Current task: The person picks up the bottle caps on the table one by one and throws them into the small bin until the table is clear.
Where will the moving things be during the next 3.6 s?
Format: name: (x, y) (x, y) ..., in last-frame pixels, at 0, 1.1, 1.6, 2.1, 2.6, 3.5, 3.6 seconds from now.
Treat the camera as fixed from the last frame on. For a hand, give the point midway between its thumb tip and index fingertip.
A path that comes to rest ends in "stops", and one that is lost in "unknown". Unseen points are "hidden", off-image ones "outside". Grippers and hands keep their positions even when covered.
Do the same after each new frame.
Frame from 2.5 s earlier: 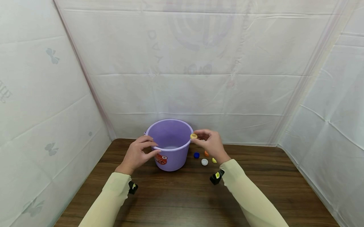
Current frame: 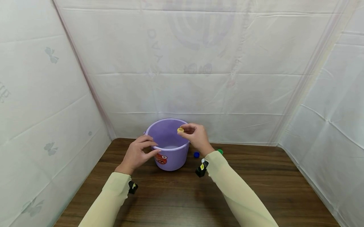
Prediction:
right hand: (174, 131) (174, 128) (179, 129) (186, 130) (194, 135) (208, 144) (209, 145)

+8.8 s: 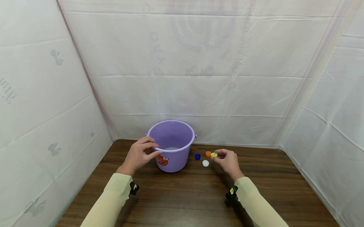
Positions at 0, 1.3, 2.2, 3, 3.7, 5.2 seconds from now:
yellow bottle cap: (214, 154) (206, 144) (194, 133) (184, 129) (182, 129) hidden
right hand: (208, 156) (200, 145) (187, 134) (177, 129) (176, 129) (182, 129)

